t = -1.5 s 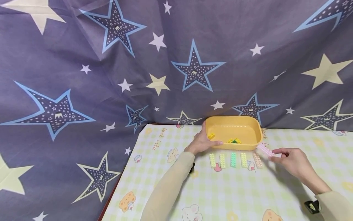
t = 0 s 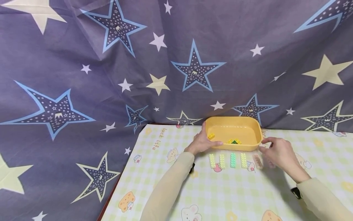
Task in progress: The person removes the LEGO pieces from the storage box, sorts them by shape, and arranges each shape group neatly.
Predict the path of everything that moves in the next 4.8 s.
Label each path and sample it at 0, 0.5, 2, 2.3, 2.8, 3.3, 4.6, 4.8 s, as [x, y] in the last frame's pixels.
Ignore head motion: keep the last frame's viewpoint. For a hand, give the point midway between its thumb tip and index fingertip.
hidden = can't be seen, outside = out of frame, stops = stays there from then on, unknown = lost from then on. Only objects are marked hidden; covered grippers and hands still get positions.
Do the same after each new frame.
small yellow LEGO brick: [211, 137] [211, 137] [215, 134] [217, 134] [221, 135] [226, 145] [220, 175] [219, 175]
right hand: [254, 144] [226, 130] [212, 135] [214, 135] [218, 137] [223, 147] [218, 180] [216, 181]

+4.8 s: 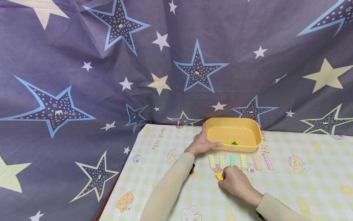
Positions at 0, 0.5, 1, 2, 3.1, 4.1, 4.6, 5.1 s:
small yellow LEGO brick: [231, 142] [231, 142] [231, 142] [227, 142] [226, 137] [232, 140] [237, 152] [234, 169]
right hand: [216, 182] [215, 179] [228, 140] [225, 139] [223, 138] [229, 142] [233, 156] [230, 172]

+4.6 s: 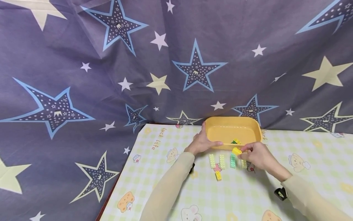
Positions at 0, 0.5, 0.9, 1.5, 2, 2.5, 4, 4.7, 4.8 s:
small yellow LEGO brick: [237, 151] [234, 168] [231, 174] stops
small yellow LEGO brick: [238, 141] [238, 141] [238, 141] [238, 141] [238, 141] [235, 140] [233, 134] [234, 141] [234, 143]
right hand: [233, 155] [230, 172] [227, 177] [227, 175] [237, 141] [233, 140] [228, 138] [231, 145] [231, 148]

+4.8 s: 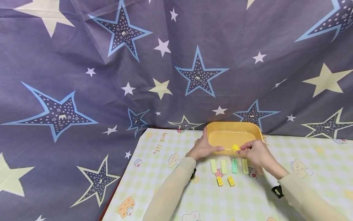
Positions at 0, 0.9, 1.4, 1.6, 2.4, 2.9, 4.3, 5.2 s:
small yellow LEGO brick: [236, 148] [240, 167] [241, 176] [241, 178] stops
small dark green LEGO brick: [235, 147] [235, 147] [235, 147] [235, 147] [235, 147] [235, 147] [230, 140] [231, 138]
right hand: [233, 152] [236, 170] [238, 180] [237, 182] [238, 174] [235, 142] [226, 141] [229, 139]

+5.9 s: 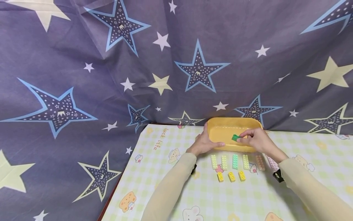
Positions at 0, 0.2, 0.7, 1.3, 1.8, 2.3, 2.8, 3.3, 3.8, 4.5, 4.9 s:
small dark green LEGO brick: [235, 138] [237, 139] [240, 148] [244, 159] [248, 168] [251, 175] [253, 175] stops
right hand: [232, 139] [234, 140] [237, 149] [240, 160] [244, 170] [247, 176] [249, 177] [250, 179] [249, 180] [252, 152] [241, 138]

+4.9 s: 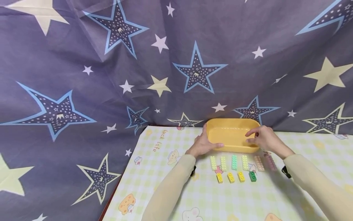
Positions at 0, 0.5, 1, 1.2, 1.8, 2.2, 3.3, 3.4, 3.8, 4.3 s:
small yellow LEGO brick: hidden hidden hidden hidden [239, 145] [237, 143] [242, 140] [243, 140] [250, 145] [259, 155]
right hand: [240, 139] [237, 145] [236, 146] [237, 146] [238, 144] [235, 144] [238, 143] [240, 144] [246, 148] [254, 158]

